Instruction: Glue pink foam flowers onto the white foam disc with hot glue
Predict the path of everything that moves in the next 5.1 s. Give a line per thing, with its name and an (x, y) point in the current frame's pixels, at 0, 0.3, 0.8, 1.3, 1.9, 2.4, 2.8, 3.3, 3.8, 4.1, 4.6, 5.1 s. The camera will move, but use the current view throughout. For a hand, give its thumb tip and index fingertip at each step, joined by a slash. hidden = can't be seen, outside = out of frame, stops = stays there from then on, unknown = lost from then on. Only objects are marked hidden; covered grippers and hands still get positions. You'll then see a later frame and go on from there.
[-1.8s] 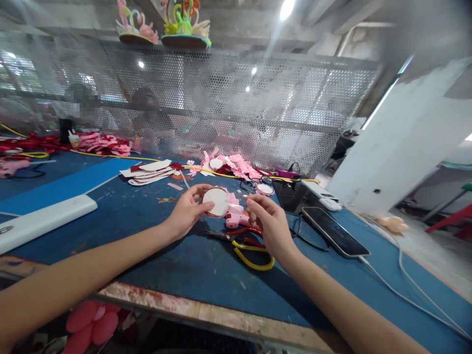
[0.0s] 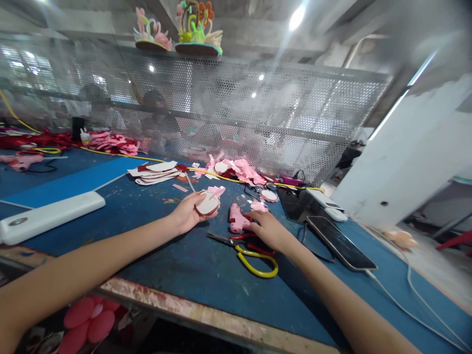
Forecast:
pink flower with white disc backing: (208, 203) (208, 200) (208, 202) (210, 204) (207, 201) (205, 198) (217, 212) (219, 216) (221, 218) (221, 218) (219, 214) (219, 214)
pink hot glue gun: (238, 219) (245, 211) (242, 214) (243, 215) (243, 215) (247, 217) (244, 213) stops
left hand: (210, 195)/(211, 193) (208, 194)/(207, 189) (208, 196)/(206, 190) (211, 197)/(208, 193) (208, 194)/(206, 189) (207, 192)/(203, 185) (223, 212)/(225, 202) (225, 216)/(227, 205) (226, 218)/(229, 207) (227, 218)/(229, 208) (224, 212)/(224, 203) (225, 213)/(225, 203)
right hand: (250, 224)/(244, 217) (251, 223)/(251, 214) (238, 220)/(247, 229) (238, 219)/(248, 230) (239, 220)/(250, 230) (250, 224)/(252, 218) (240, 216)/(245, 206) (236, 222)/(242, 210) (237, 223)/(242, 211) (239, 223)/(243, 211) (240, 218)/(246, 210) (240, 218)/(247, 211)

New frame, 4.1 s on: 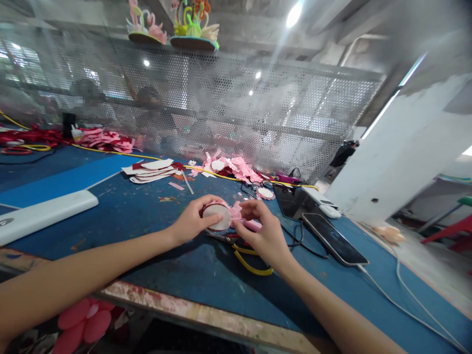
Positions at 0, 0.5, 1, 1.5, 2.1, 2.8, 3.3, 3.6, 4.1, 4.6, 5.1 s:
pink flower with white disc backing: (218, 216) (215, 212) (215, 212) (213, 205) (216, 211) (215, 206) (217, 210) (219, 211) (220, 213) (220, 213) (215, 211)
left hand: (224, 216)/(225, 206) (221, 210)/(221, 201) (221, 211)/(221, 201) (218, 208)/(216, 193) (211, 216)/(213, 229) (209, 211)/(212, 217) (211, 215)/(215, 220) (209, 218)/(215, 225) (211, 219)/(216, 226) (212, 219)/(217, 225) (211, 216)/(215, 221)
right hand: (235, 221)/(240, 208) (236, 216)/(243, 208) (236, 216)/(243, 209) (245, 205)/(243, 208) (254, 201)/(252, 205) (251, 202)/(261, 230) (238, 220)/(237, 224) (239, 220)/(238, 222) (240, 220)/(238, 226) (240, 219)/(242, 226) (228, 225)/(227, 230)

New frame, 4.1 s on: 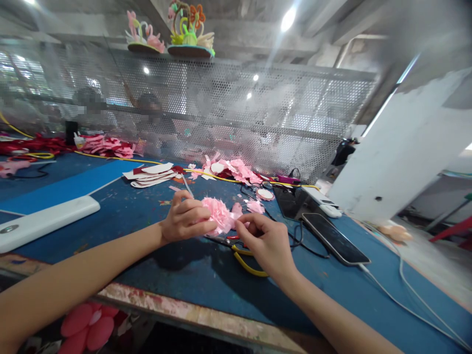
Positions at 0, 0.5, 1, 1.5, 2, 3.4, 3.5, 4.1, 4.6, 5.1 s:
pink flower with white disc backing: (218, 214) (217, 215) (213, 213) (214, 214) (214, 214) (209, 219) (209, 219) (209, 219) (213, 218) (213, 218)
left hand: (209, 221)/(214, 227) (210, 221)/(215, 226) (209, 217)/(213, 223) (210, 221)/(214, 224) (210, 219)/(214, 224) (222, 220)/(215, 208) (223, 221)/(215, 208) (219, 221)/(215, 208) (215, 219)/(216, 204) (216, 219)/(216, 204)
right hand: (237, 221)/(236, 228) (237, 220)/(239, 227) (226, 226)/(226, 232) (225, 226)/(227, 236) (227, 226)/(227, 235) (240, 214)/(242, 215) (239, 215)/(242, 216) (231, 229)/(225, 223) (228, 231)/(223, 220) (238, 215)/(241, 214)

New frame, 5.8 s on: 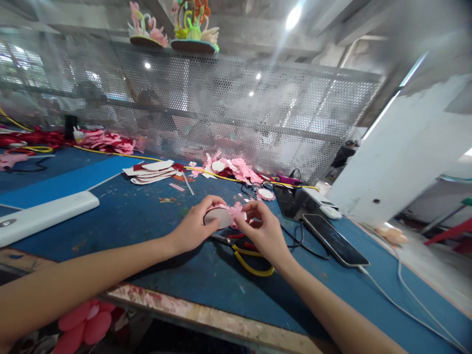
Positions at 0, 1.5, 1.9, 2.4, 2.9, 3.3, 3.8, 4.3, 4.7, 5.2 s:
pink flower with white disc backing: (218, 217) (219, 221) (219, 221) (218, 218) (216, 209) (204, 196) (198, 195) stops
left hand: (217, 221)/(226, 206) (220, 224)/(225, 208) (219, 223)/(224, 206) (221, 221)/(221, 204) (219, 210)/(217, 196) (201, 193)/(204, 188) (194, 188)/(196, 186) (192, 193)/(197, 192) (205, 197)/(202, 196) (224, 226)/(218, 229)
right hand: (235, 216)/(243, 213) (238, 220)/(234, 222) (237, 221)/(233, 220) (236, 225)/(231, 216) (259, 220)/(255, 225) (264, 224)/(261, 227) (262, 222)/(257, 227) (271, 214)/(263, 216) (259, 211)/(253, 208) (227, 230)/(224, 230)

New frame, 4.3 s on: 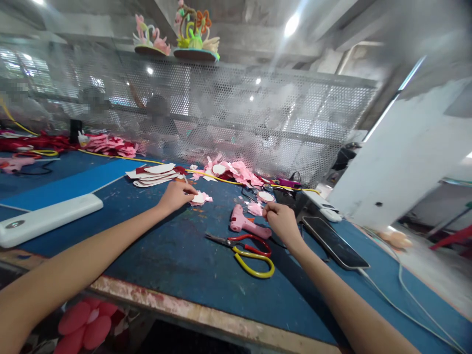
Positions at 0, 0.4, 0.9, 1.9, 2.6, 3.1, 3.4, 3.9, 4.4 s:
small pink ribbon strip: (179, 189) (179, 189) (179, 189) (179, 189) (179, 189) (179, 189) (179, 189) (179, 189) (168, 184)
left hand: (194, 196)/(199, 194) (206, 199)/(203, 199) (225, 228)/(219, 231) (226, 233)/(220, 235) (226, 233)/(221, 234) (227, 232)/(221, 233) (228, 233)/(222, 234) (178, 187)/(182, 186) (174, 180)/(173, 180)
right hand: (271, 216)/(263, 218) (259, 213)/(253, 211) (228, 231)/(225, 232) (233, 233)/(230, 237) (234, 230)/(232, 235) (240, 224)/(239, 231) (241, 220)/(243, 234) (248, 217)/(244, 209) (253, 235)/(254, 236)

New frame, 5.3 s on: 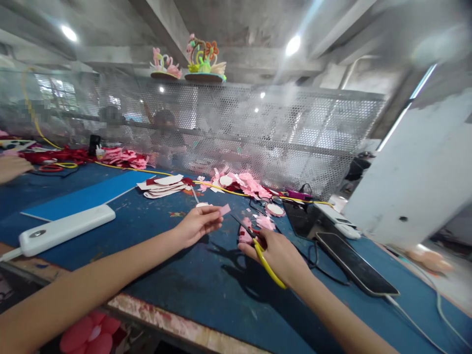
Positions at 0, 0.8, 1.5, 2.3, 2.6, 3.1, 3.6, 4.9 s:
scissors with yellow and red handles: (256, 243) (250, 250) (250, 253) (245, 263) (243, 266) (248, 270) stops
small pink ribbon strip: (223, 209) (231, 218) (225, 235) (220, 247) (215, 213) (214, 211) (214, 213) (218, 220)
left hand: (222, 214)/(221, 210) (230, 224)/(220, 215) (228, 238)/(229, 237) (230, 248)/(231, 243) (218, 210)/(219, 214) (218, 212)/(216, 212) (216, 214)/(214, 213) (219, 220)/(219, 220)
right hand: (241, 243)/(258, 248) (235, 245)/(256, 263) (243, 247)/(266, 281) unknown

